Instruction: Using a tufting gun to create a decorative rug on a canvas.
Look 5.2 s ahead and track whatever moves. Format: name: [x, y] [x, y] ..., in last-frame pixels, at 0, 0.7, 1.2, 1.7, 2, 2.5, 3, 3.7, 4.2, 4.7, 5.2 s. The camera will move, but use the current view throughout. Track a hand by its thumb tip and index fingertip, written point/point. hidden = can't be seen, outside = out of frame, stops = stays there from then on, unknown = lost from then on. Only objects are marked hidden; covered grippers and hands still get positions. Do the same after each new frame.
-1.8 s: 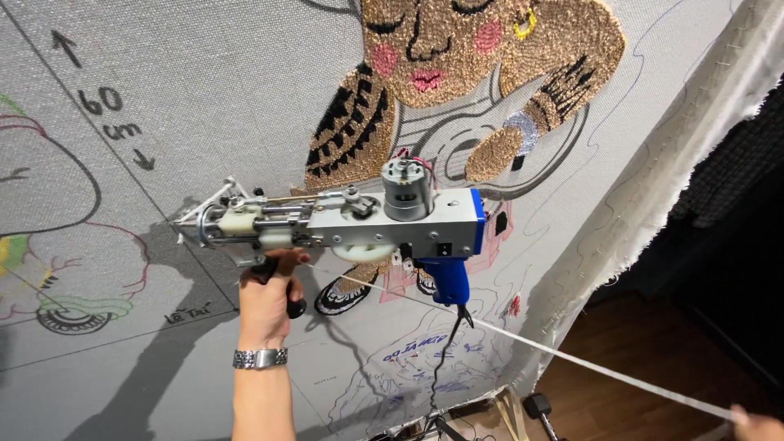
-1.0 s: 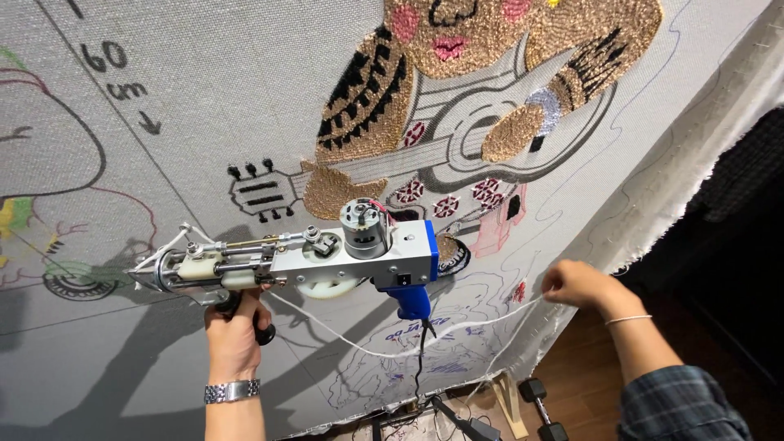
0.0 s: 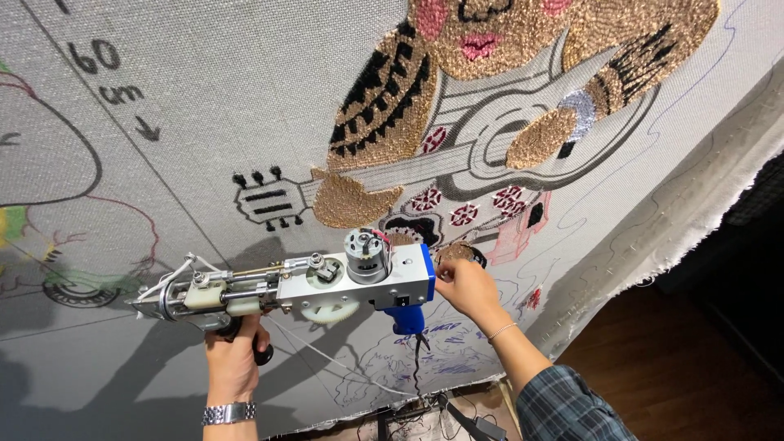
silver and blue tufting gun: [321, 284] [338, 311] [350, 322] [352, 330] [362, 325] [407, 302] [548, 297] [625, 283] [640, 272] [632, 265] [631, 262]
white yarn strand: [343, 365] [341, 373] [346, 374] [338, 386] [342, 384] [380, 380] [446, 360] [484, 342] [477, 332] [470, 330] [466, 327]
left hand: [255, 306]/[253, 298] [266, 324]/[264, 321] [274, 332]/[275, 327] [274, 339]/[275, 336] [283, 333]/[285, 330] [327, 303]/[328, 304] [440, 282]/[447, 280] [512, 256]/[503, 259] [511, 242]/[499, 244] [505, 236]/[492, 234] [501, 234]/[491, 235]
right hand: [428, 285]/[441, 282] [416, 239]/[423, 239] [400, 236]/[406, 232] [411, 250]/[417, 250] [420, 262]/[428, 261] [512, 324]/[474, 305] [571, 358]/[554, 342] [649, 368]/[622, 346] [650, 364]/[625, 343] [642, 354]/[611, 337] [637, 353]/[606, 335]

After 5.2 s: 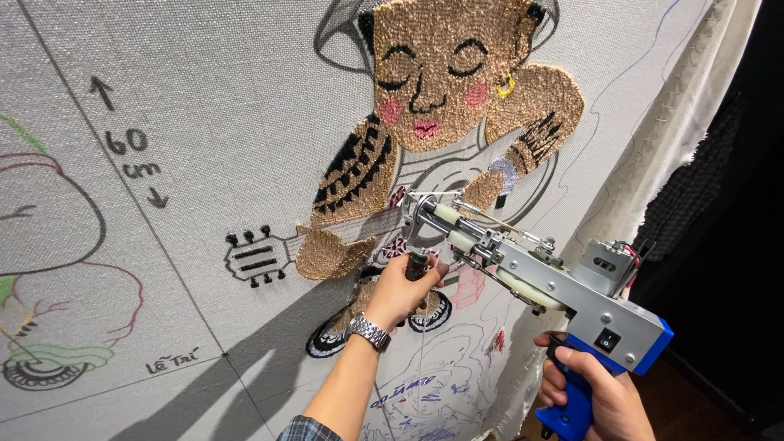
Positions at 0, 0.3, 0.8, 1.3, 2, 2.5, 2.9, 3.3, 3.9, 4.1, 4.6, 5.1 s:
silver and blue tufting gun: [544, 277] [551, 283] [547, 279] [520, 265] [498, 255] [496, 253] [499, 252] [502, 248] [523, 267] [550, 278] [585, 284] [588, 277]
white yarn strand: [429, 355] [429, 358] [429, 357] [422, 349] [429, 330] [416, 325] [412, 326] [412, 321] [434, 331] [452, 340] [480, 342] [490, 342]
left hand: [445, 269]/[438, 272] [442, 274]/[438, 278] [439, 274]/[437, 278] [428, 260]/[431, 266] [407, 245]/[411, 248] [402, 243]/[408, 247] [408, 239]/[409, 250] [408, 237]/[412, 242] [437, 249]/[432, 231] [459, 261]/[455, 250] [480, 262]/[471, 252] [405, 198]/[396, 201]
right hand: [562, 349]/[541, 342] [570, 354]/[547, 347] [564, 352]/[543, 344] [532, 335]/[513, 328] [503, 321]/[484, 319] [500, 318]/[482, 321] [504, 314]/[484, 316] [508, 313]/[489, 317] [535, 336]/[510, 328] [571, 351]/[543, 342] [609, 357]/[576, 343] [626, 355]/[589, 343]

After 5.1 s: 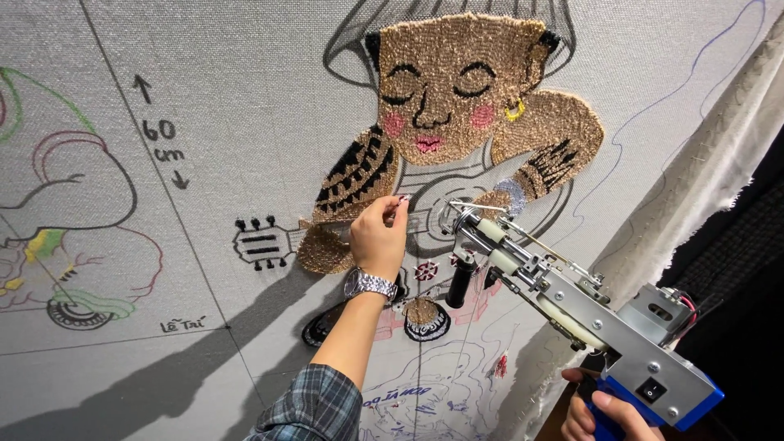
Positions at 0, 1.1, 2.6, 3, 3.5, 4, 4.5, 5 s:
silver and blue tufting gun: [581, 309] [572, 308] [551, 303] [552, 307] [547, 310] [542, 309] [537, 309] [527, 307]
white yarn strand: [472, 355] [464, 357] [443, 360] [443, 361] [437, 362] [432, 361] stops
left hand: [404, 202]/[397, 203] [399, 203]/[397, 200] [461, 284]/[459, 280] [461, 288]/[457, 289] [460, 296]/[452, 296] [454, 292]/[451, 289] stops
right hand: [603, 393]/[571, 375] [595, 392]/[567, 374] [569, 383]/[547, 364] [569, 384]/[549, 366] [561, 388]/[545, 371] [558, 388]/[544, 370] [553, 388]/[541, 369] [540, 384]/[529, 366]

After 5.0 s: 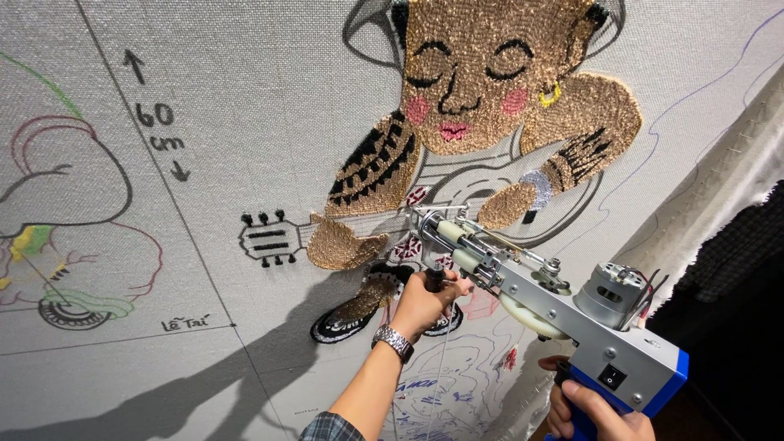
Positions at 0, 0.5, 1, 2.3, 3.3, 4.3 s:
silver and blue tufting gun: [549, 304] [516, 292] [511, 280] [592, 309] stops
white yarn strand: [443, 358] [434, 344] [427, 335] [463, 356] stops
left hand: [464, 285]/[459, 283] [451, 266]/[449, 265] [443, 255]/[435, 253] [483, 278]/[475, 273] [408, 213]/[405, 215] [414, 225]/[408, 226]
right hand: [566, 386]/[551, 366] [525, 367]/[523, 352] [512, 349]/[507, 345] [619, 390]/[581, 362] [616, 393]/[591, 368] [610, 396]/[589, 370]

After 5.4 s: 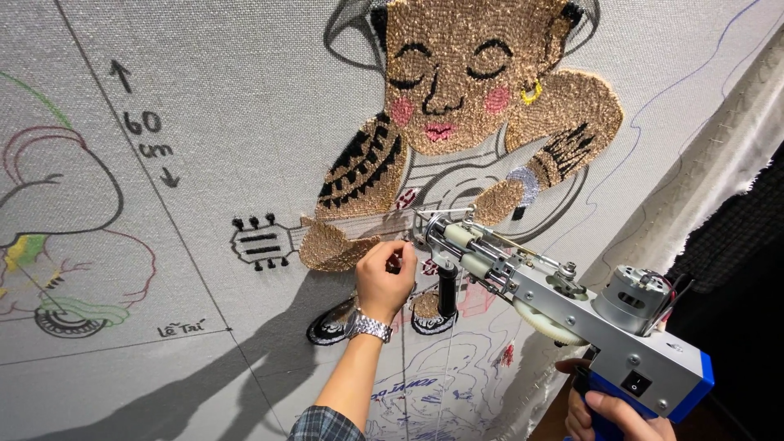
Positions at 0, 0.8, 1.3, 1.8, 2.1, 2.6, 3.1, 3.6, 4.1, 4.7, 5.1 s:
silver and blue tufting gun: [568, 309] [554, 303] [561, 301] [561, 302] [558, 299] [543, 292] [504, 272] [491, 273] [482, 268] [488, 270] [491, 270]
white yarn strand: [451, 355] [444, 353] [448, 350] [446, 351] [446, 351] [441, 349] [426, 339] [426, 337] [425, 334] stops
left hand: [410, 244]/[408, 247] [462, 288]/[456, 276] [464, 276]/[464, 276] [464, 282]/[462, 287] [465, 282]/[461, 287] [460, 274]/[455, 279] [441, 262]/[434, 262] [437, 253]/[430, 252] [435, 249]/[428, 252] [431, 249]/[426, 250] [430, 250]/[422, 251]
right hand: [593, 394]/[573, 366] [582, 382]/[563, 358] [588, 382]/[575, 357] [589, 380]/[571, 357] [585, 382]/[573, 354] [566, 372]/[556, 343] [539, 367]/[549, 338] [525, 366]/[532, 332] [528, 356]/[520, 304] [526, 362]/[529, 328] [523, 366]/[530, 344]

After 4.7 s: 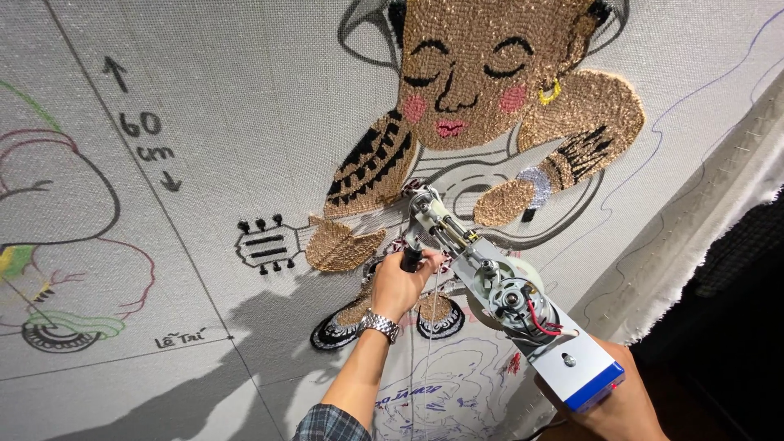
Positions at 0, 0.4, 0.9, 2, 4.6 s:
silver and blue tufting gun: [500, 282] [503, 282] [499, 280] [509, 283] [555, 330]
white yarn strand: [434, 343] [434, 342] [433, 342] [450, 338] [450, 393]
left hand: [440, 258]/[434, 258] [439, 260]/[430, 260] [439, 259]/[427, 260] [444, 260]/[435, 259] [459, 306]/[452, 304]
right hand: [541, 380]/[543, 343] [538, 383]/[545, 359] [537, 383]/[542, 364] [555, 386]/[555, 350] unknown

